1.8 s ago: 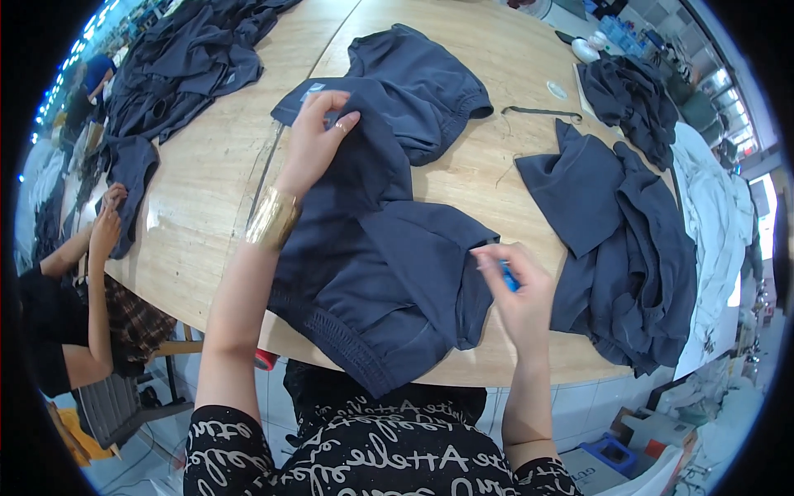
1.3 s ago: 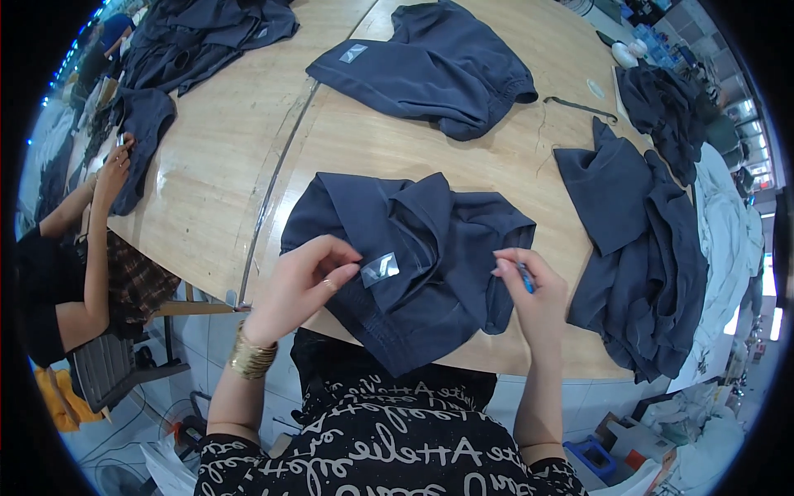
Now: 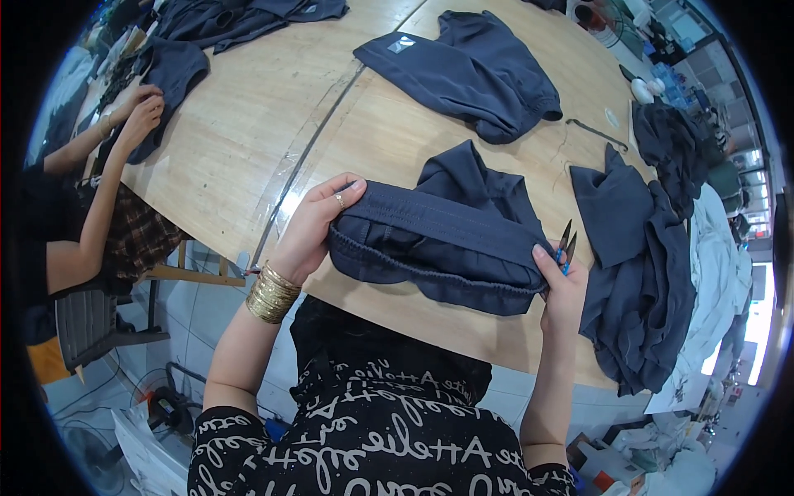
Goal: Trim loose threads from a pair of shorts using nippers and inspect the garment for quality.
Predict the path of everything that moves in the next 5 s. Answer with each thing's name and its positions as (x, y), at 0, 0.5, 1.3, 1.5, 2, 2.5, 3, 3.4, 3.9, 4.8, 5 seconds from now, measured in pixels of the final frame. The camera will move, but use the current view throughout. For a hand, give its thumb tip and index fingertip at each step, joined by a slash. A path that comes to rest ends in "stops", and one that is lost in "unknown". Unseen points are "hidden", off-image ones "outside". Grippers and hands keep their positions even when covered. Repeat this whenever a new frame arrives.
dark gray shorts with logo: (447, 236) (449, 238) (465, 241) (466, 237) (466, 236) (470, 236) (460, 254) (446, 263) (446, 268) (448, 265) (446, 262)
blue-handled thread nippers: (564, 250) (568, 262) (463, 284) (480, 268) (485, 266) (487, 266) (506, 276) (503, 273) (511, 275) (527, 268) (531, 267)
left hand: (358, 182)/(372, 190) (375, 197)/(387, 203) (432, 238)/(435, 221) (437, 248)/(434, 215) (435, 246)/(431, 215) (440, 249)/(433, 215) (457, 255)/(453, 219) (466, 259)/(462, 223) (467, 262)/(461, 229) (461, 242)/(455, 211) (459, 239)/(453, 209)
right hand: (536, 249)/(531, 244) (541, 254)/(537, 249) (460, 268)/(451, 252) (472, 254)/(475, 242) (470, 277)/(490, 259) (471, 276)/(493, 261) (478, 263)/(485, 251) (484, 254)/(488, 253) (492, 257)/(497, 259) (505, 260)/(515, 255) (509, 259)/(520, 247)

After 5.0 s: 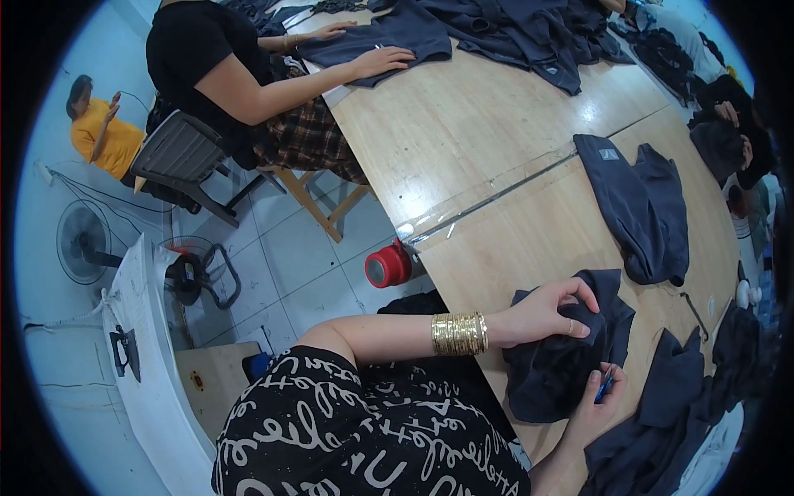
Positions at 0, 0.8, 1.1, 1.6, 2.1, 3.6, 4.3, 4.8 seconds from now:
dark gray shorts with logo: (564, 345) (590, 339) (602, 346) (602, 345) stops
blue-handled thread nippers: (604, 386) (597, 381) (591, 382) (585, 373) (594, 378) (589, 384) (572, 388) (586, 395)
left hand: (585, 334)/(592, 311) (581, 337)/(590, 311) (580, 344)/(593, 316) (578, 347)/(592, 316) (576, 341)/(590, 312) (563, 358)/(560, 349) (559, 377)/(559, 358) (556, 375)/(555, 358)
right hand: (595, 371)/(605, 367) (583, 372)/(599, 371) (582, 373)/(594, 378) (578, 366)/(589, 370) (584, 369)/(593, 371) (574, 368)/(575, 367) (571, 373)/(578, 367) (577, 374)/(586, 371)

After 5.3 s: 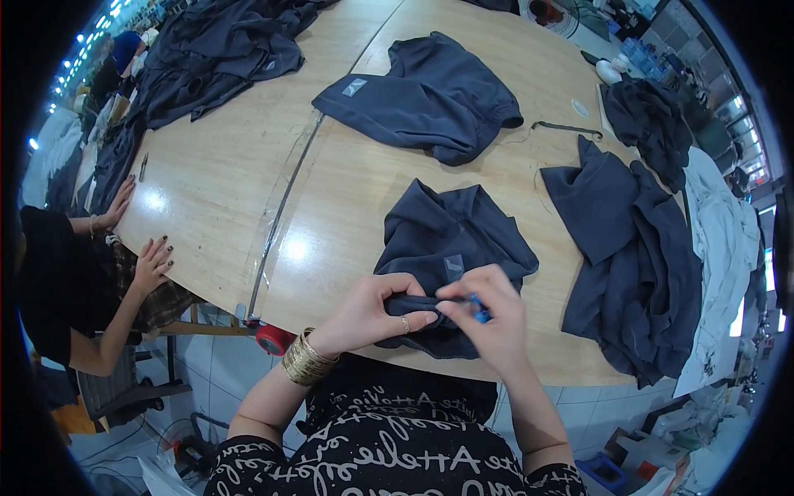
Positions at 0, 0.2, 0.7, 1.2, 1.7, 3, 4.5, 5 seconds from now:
dark gray shorts with logo: (452, 263) (453, 263) (454, 262) (455, 265) (442, 265) (446, 297) (440, 281) (472, 248)
blue-handled thread nippers: (476, 308) (472, 307) (482, 309) (472, 313) (490, 302) (475, 275) hidden (495, 485)
left hand: (431, 321)/(419, 312) (436, 317)/(424, 305) (434, 311)/(425, 296) (434, 313)/(428, 299) (443, 301)/(436, 287) (456, 283)/(437, 270) (434, 272)/(424, 257) (472, 228)/(465, 219)
right hand: (459, 296)/(459, 293) (457, 294)/(456, 289) (464, 315)/(479, 296) (458, 318)/(477, 306) (471, 311)/(486, 290) (446, 274)/(443, 257) (537, 262)/(525, 268) (493, 480)/(494, 478)

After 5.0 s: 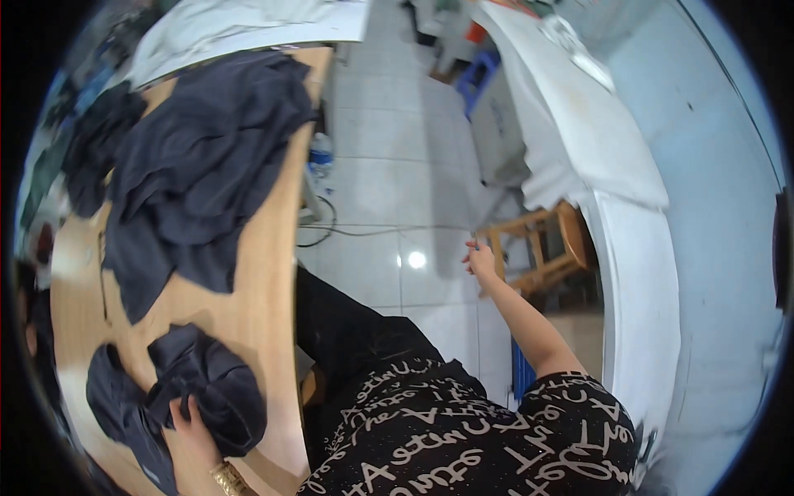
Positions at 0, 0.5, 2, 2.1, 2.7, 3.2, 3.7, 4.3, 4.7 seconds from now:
blue-handled thread nippers: (476, 243) hidden (295, 215) (233, 321) hidden hidden (111, 136) (131, 118) (134, 115)
left hand: (192, 398)/(190, 401) (187, 400)/(182, 407) (220, 438)/(221, 443) (238, 436)/(240, 442) (234, 404)/(230, 407) (230, 395)/(228, 403) (241, 419)/(240, 427) (245, 421)/(246, 432) unknown
right hand: (470, 248)/(468, 245) (509, 301)/(523, 296) (284, 226)/(275, 224) (223, 333)/(208, 328) (131, 120)/(128, 121) unknown

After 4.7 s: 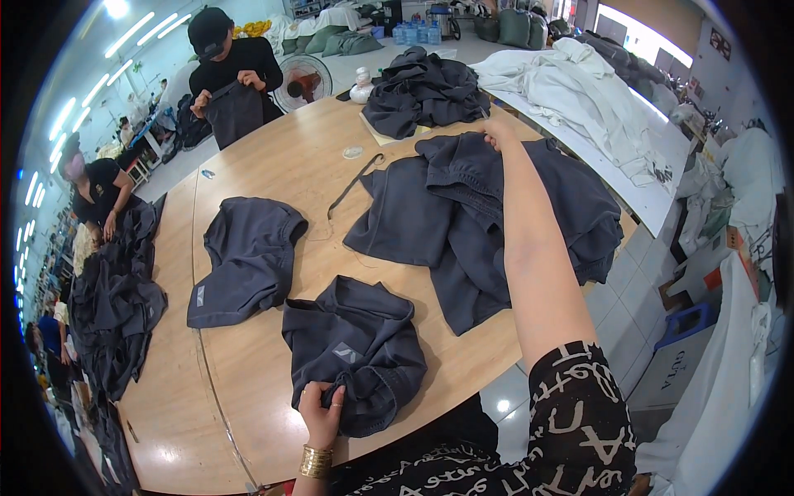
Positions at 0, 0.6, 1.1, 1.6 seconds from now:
dark gray shorts with logo: (353, 355) (352, 355) (333, 362) (317, 370)
blue-handled thread nippers: (485, 115) (472, 138) (378, 312) (348, 392)
right hand: (477, 129)/(480, 136) (465, 147)/(475, 151) (364, 318)/(348, 297) (348, 405)/(347, 384)

